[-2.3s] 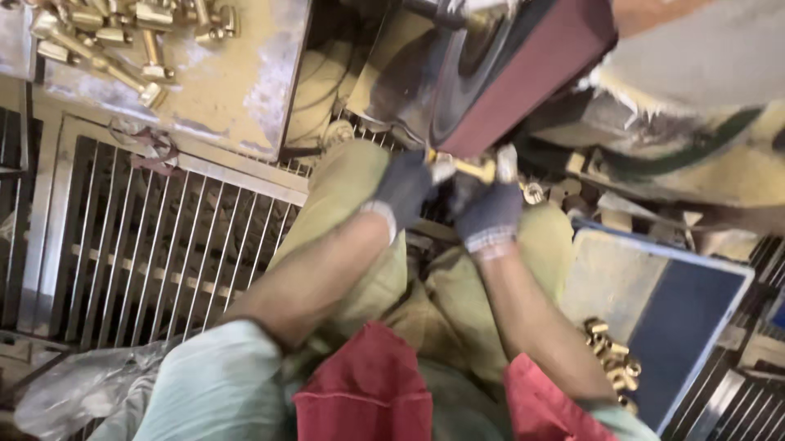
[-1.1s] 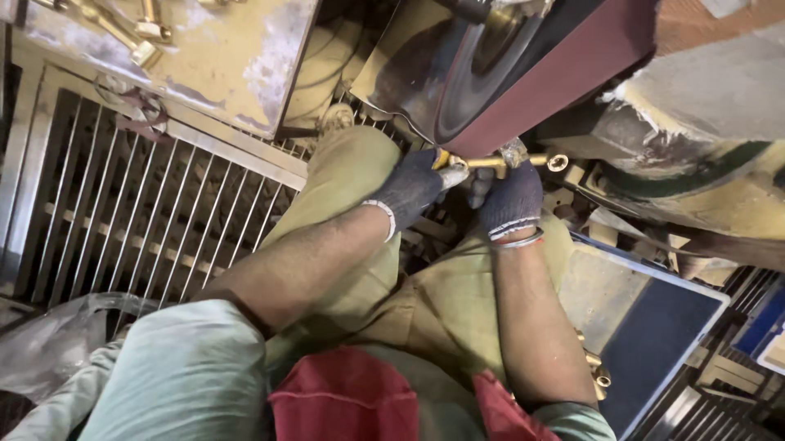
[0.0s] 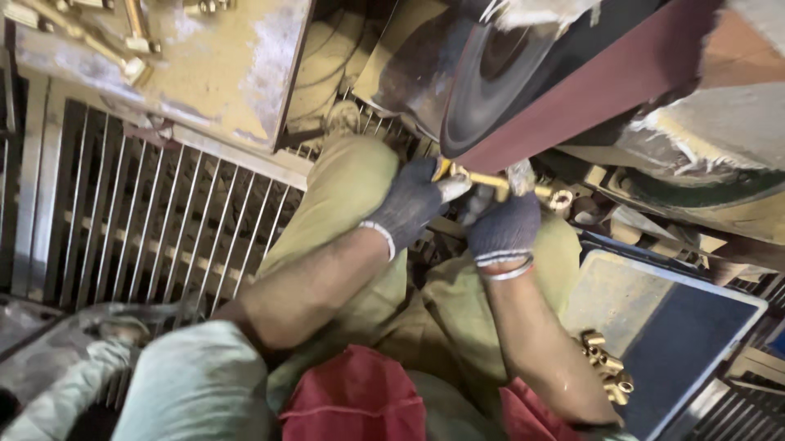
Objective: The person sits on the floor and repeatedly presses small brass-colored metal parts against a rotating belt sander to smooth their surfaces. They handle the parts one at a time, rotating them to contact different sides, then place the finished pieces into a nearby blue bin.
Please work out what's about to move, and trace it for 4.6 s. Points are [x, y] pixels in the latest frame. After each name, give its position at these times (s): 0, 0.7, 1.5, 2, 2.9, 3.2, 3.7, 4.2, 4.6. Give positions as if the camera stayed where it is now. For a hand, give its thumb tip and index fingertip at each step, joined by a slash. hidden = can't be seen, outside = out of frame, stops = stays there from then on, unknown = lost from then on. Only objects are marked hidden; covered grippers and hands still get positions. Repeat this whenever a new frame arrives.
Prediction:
brass pipe fitting with T-shaped ends: [505, 184] [500, 202] [489, 275] [448, 197] [458, 222] [447, 213] [455, 206] [452, 208] [447, 206]
left hand: [467, 177]/[471, 175] [480, 197]/[477, 189] [493, 292]/[506, 254] [469, 173]/[464, 163] [470, 207]/[477, 190] [456, 174]/[458, 172] [458, 163]/[463, 158] [467, 186]/[466, 172] [449, 172]/[454, 170]
right hand: [514, 163]/[498, 165] [514, 188]/[510, 175] [456, 284]/[465, 260] [443, 195]/[439, 184] [440, 237]/[444, 213] [425, 227]/[421, 201] [435, 211]/[434, 189] [441, 210]/[438, 193] [435, 203]/[431, 186]

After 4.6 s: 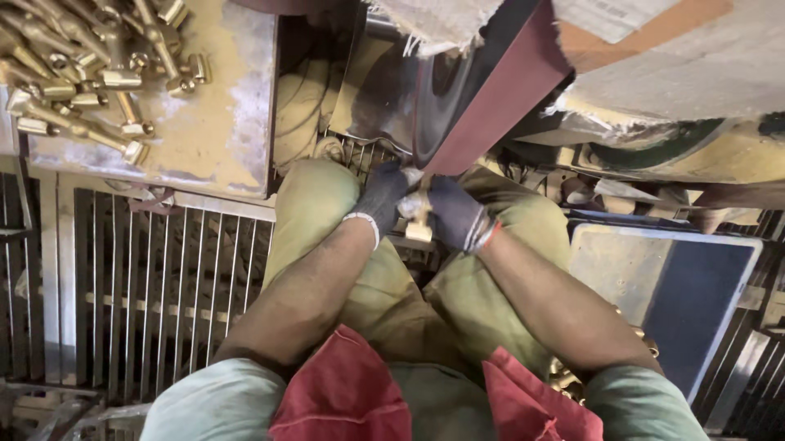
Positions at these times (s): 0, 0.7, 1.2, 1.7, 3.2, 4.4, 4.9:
right hand: [404, 205]/[399, 190] [414, 225]/[416, 209] [409, 220]/[409, 197] [404, 222]/[402, 201] [411, 211]/[406, 202] [406, 229]/[402, 208] [401, 246]/[399, 210]

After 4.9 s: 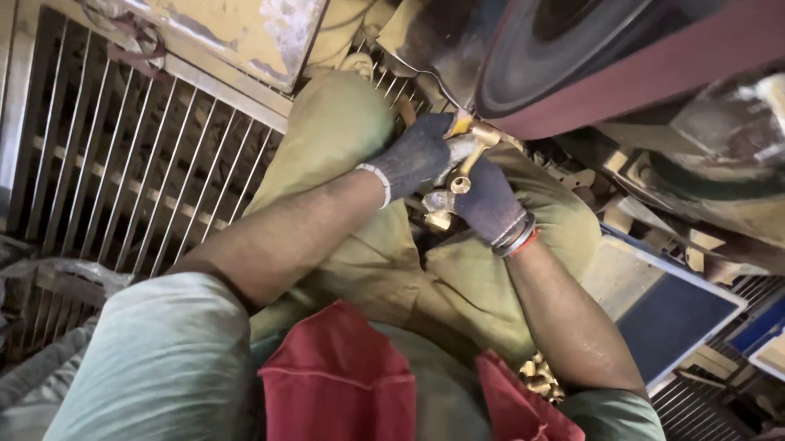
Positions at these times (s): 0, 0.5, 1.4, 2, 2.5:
brass pipe fitting with T-shaped ends: [460, 176] [472, 167] [488, 192] [597, 202] [540, 140]
left hand: [477, 143]/[486, 139] [479, 124]/[482, 129] [503, 182]/[500, 166] [518, 205]/[525, 170] [496, 146]/[494, 146]
right hand: [436, 200]/[445, 163] [453, 167]/[448, 157] [451, 216]/[460, 172] [635, 205]/[575, 181] [559, 119]/[532, 133]

